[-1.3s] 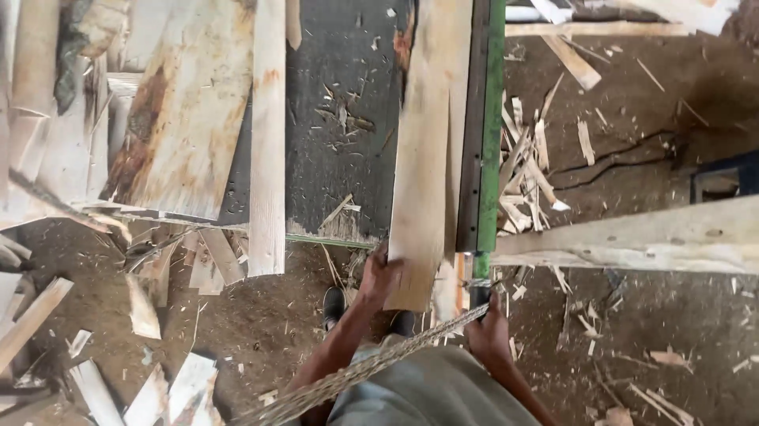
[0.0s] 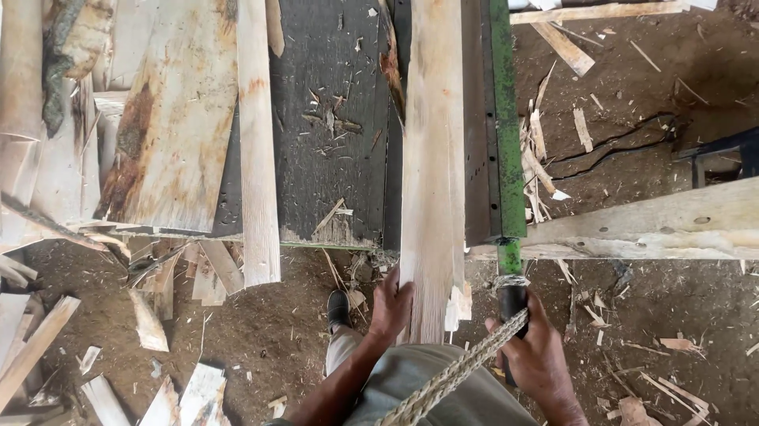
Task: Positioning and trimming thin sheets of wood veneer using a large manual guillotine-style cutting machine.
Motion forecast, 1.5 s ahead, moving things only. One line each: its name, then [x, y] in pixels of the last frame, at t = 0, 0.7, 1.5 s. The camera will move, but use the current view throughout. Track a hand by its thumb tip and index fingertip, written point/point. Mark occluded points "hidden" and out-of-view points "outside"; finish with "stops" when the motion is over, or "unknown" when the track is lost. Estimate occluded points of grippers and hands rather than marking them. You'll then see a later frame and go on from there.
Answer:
long pale wood veneer strip: [433, 178] [439, 150] [430, 156]
left hand: [408, 281]/[411, 267] [426, 241]/[424, 247] [416, 233]/[416, 234]

